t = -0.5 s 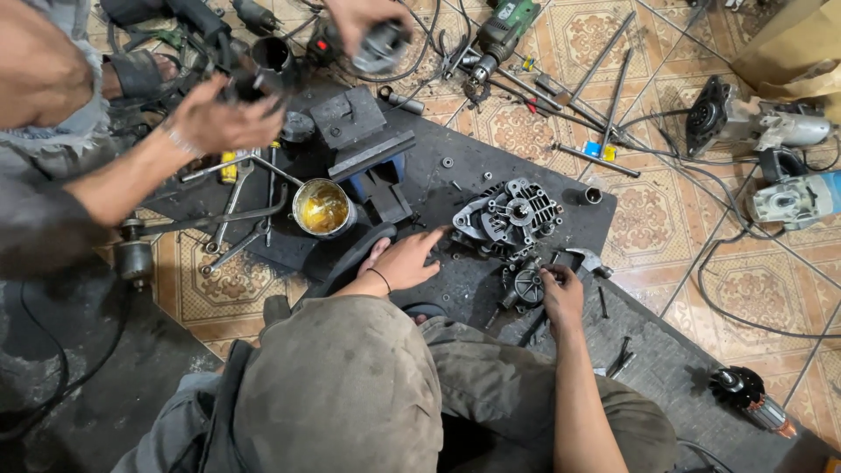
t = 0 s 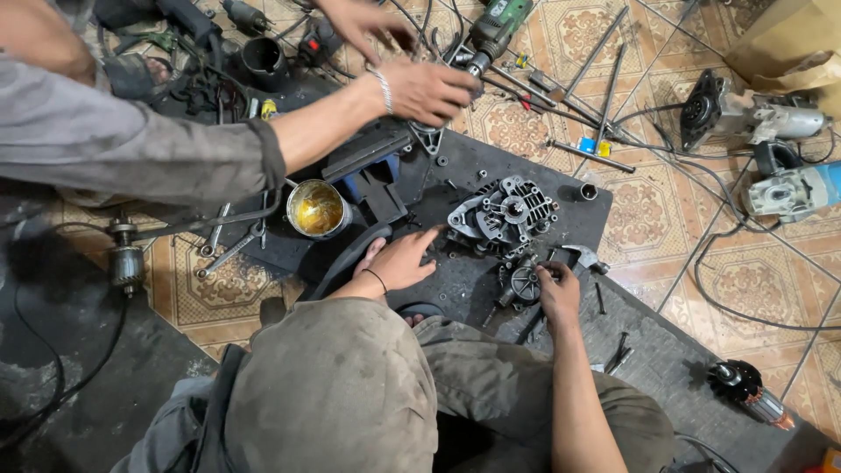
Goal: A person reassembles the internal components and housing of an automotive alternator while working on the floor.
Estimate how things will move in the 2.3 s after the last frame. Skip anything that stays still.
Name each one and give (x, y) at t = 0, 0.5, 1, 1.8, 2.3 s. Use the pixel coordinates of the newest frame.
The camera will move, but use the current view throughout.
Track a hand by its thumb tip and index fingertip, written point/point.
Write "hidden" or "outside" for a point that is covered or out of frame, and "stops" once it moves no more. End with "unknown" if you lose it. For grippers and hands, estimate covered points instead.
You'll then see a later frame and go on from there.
left hand: (432, 262)/(442, 226) (433, 262)/(442, 226) (430, 261)/(440, 225) (442, 236)/(448, 211) (267, 67)/(283, 81)
right hand: (541, 270)/(542, 268) (544, 269)/(545, 266) (545, 268)/(546, 266) (736, 336)/(738, 304) outside

